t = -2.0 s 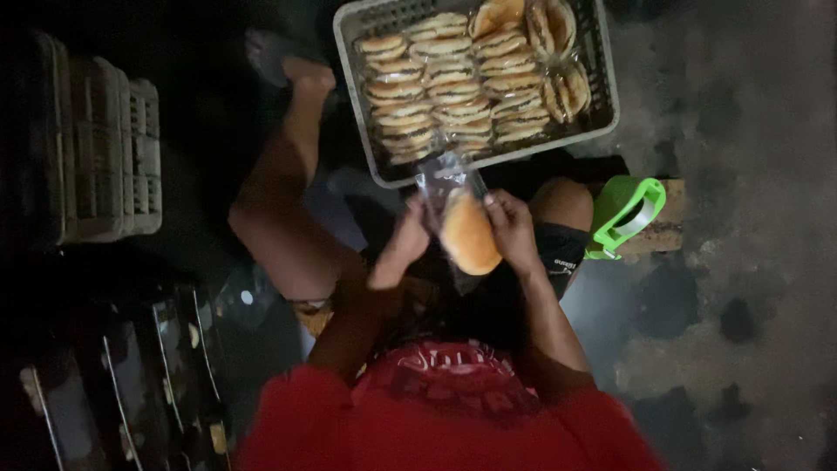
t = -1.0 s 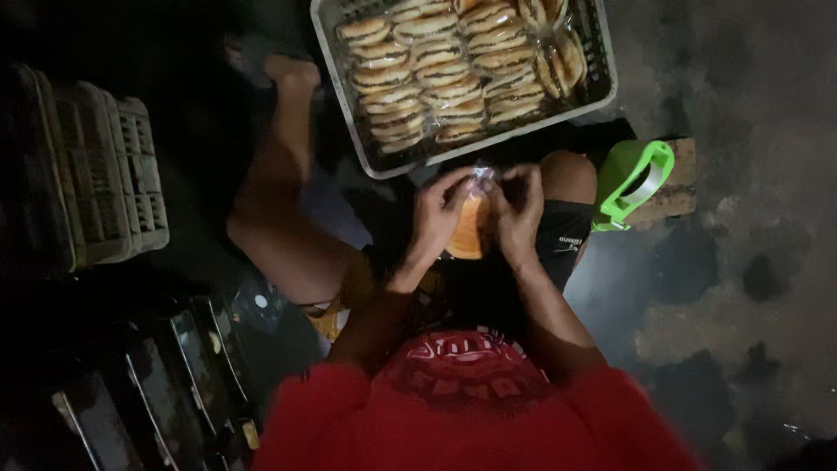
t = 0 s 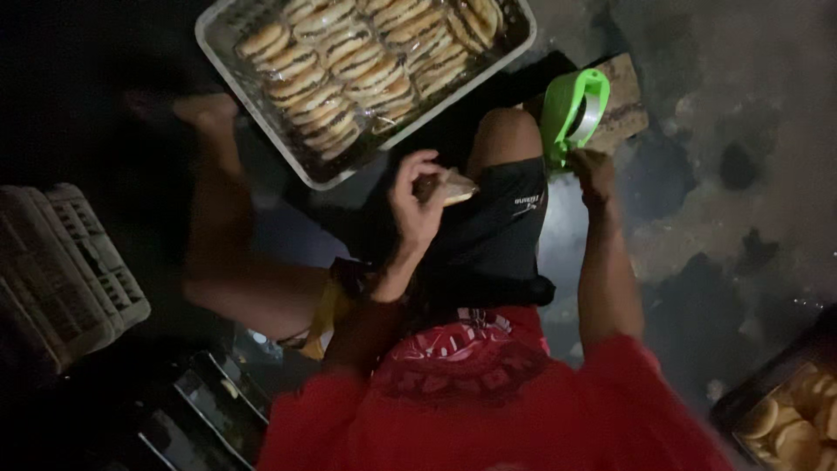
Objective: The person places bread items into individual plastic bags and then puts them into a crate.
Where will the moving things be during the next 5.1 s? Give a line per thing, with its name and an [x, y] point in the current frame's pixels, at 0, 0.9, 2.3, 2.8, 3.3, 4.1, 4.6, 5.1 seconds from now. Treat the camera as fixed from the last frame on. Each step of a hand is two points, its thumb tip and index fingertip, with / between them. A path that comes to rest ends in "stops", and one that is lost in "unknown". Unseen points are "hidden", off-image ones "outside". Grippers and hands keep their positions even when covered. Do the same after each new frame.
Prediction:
filled bun in clear bag: [451, 190] [434, 173] hidden [343, 142] stops
filled bun in clear bag: [340, 144] [340, 144] [331, 142] [359, 165] [356, 191] [376, 191] [401, 176] [446, 179]
left hand: [438, 181]/[430, 159] [398, 164]/[388, 143] [324, 159]/[306, 137] [277, 189]/[298, 142] [339, 167]/[331, 149] [359, 158]/[354, 151] [381, 154]/[377, 153] [430, 164]/[421, 144]
right hand: [577, 146]/[573, 154] [406, 184]/[407, 155] [329, 118]/[331, 128] [354, 132]/[357, 141] [354, 158]/[349, 150] [363, 150]/[363, 146] [403, 146]/[412, 149] [582, 143]/[579, 156]

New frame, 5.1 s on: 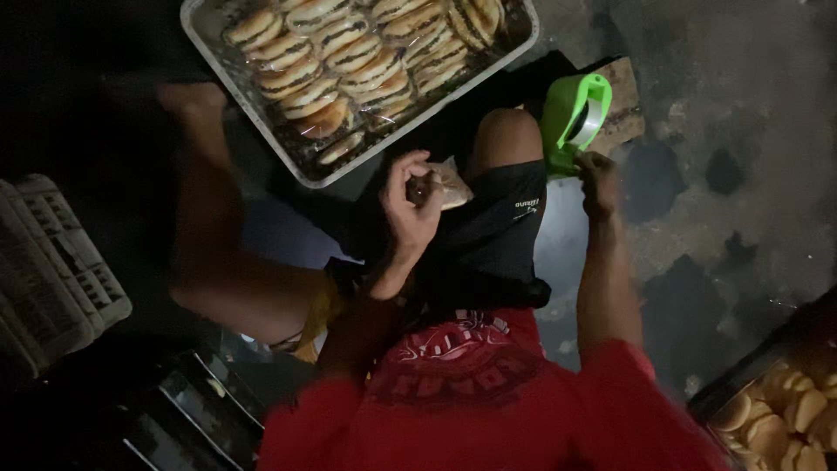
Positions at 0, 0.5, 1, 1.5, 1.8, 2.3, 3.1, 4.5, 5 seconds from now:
filled bun in clear bag: [447, 190] [434, 187] [382, 182] [301, 108] [303, 130] [306, 134] [311, 141] stops
filled bun in clear bag: [324, 120] [324, 120] [324, 120] [324, 120] [318, 108] [317, 132] [381, 195] [385, 185] [419, 198]
left hand: [431, 175]/[423, 154] [428, 178]/[415, 157] [386, 163]/[383, 151] [308, 126]/[299, 123] [307, 116]/[295, 107] [274, 120]/[241, 97] [347, 194]/[349, 171] [368, 170]/[372, 173] [408, 180]/[398, 163]
right hand: [579, 153]/[575, 166] [491, 192]/[490, 181] [384, 160]/[399, 147] [328, 125]/[311, 99] [313, 139]/[301, 128] [280, 122]/[285, 115] [379, 162]/[369, 167] [384, 167]/[389, 168] [576, 164]/[571, 172]

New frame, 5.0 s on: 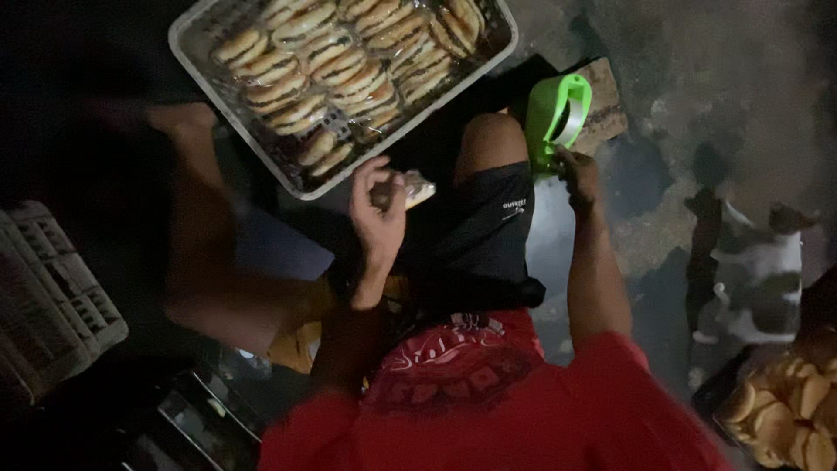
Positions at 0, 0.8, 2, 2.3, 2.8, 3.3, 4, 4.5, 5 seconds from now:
filled bun in clear bag: [411, 192] [396, 182] [297, 157] [296, 147] [294, 129] stops
filled bun in clear bag: [297, 115] [297, 115] [261, 94] [251, 94] [377, 172] [372, 196] [388, 217] [370, 188] [410, 190]
left hand: [398, 175]/[387, 159] [385, 167]/[372, 152] [213, 77]/[215, 76] [182, 118]/[181, 116] [336, 200]/[329, 129] [332, 183]/[334, 165] [359, 179]/[357, 165] [354, 178]/[347, 177] [395, 179]/[384, 160]
right hand: [566, 146]/[562, 155] [401, 172]/[405, 138] [289, 136]/[273, 128] [262, 112]/[256, 103] [379, 114]/[379, 131] [367, 160]/[363, 173] [369, 161]/[373, 161] [369, 173]/[371, 172] [572, 122]/[569, 126]

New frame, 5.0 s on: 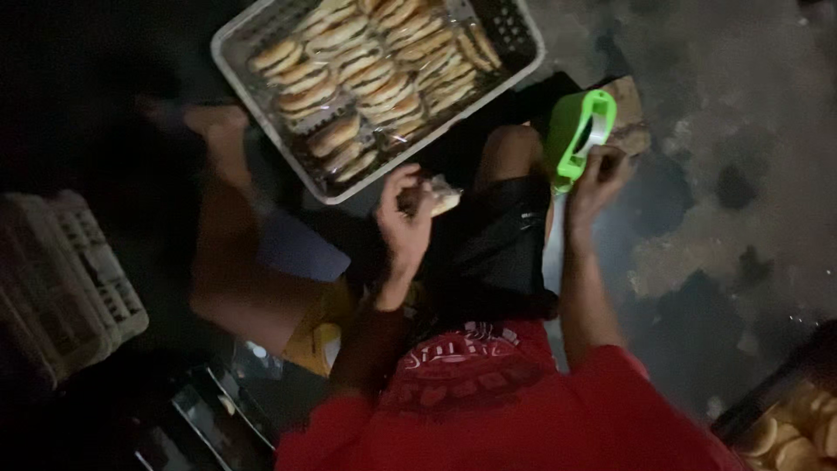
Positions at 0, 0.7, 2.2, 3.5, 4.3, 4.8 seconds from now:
filled bun in clear bag: [438, 199] [446, 200] [305, 142] [303, 126] stops
filled bun in clear bag: [306, 96] [306, 96] [300, 118] [415, 186] [416, 215] [425, 191]
left hand: [426, 186]/[417, 168] [437, 188]/[429, 168] [182, 107]/[186, 83] [322, 217]/[323, 171] [375, 192]/[371, 178] [412, 189]/[404, 176]
right hand: [595, 147]/[591, 151] [574, 213]/[580, 220] [328, 147]/[309, 122] [383, 163]/[381, 168] [392, 195]/[394, 197] [428, 190]/[429, 183]

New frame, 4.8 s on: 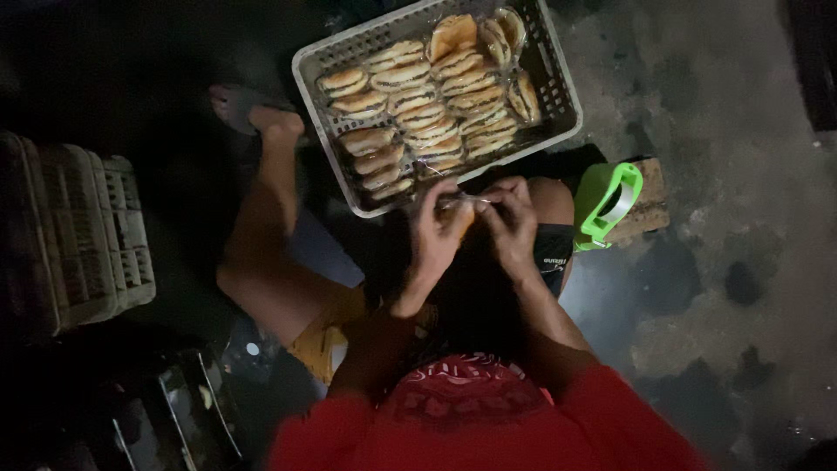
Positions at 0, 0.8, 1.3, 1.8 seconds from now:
filled bun in clear bag: [462, 216] [488, 225] [478, 225] [475, 230]
left hand: [464, 203]/[459, 190] [485, 211]/[482, 196] [482, 214]/[478, 193] [478, 215]/[471, 192]
right hand: [478, 206]/[481, 201] [604, 223]/[601, 233] [529, 237]/[527, 232] [480, 201]/[487, 196]

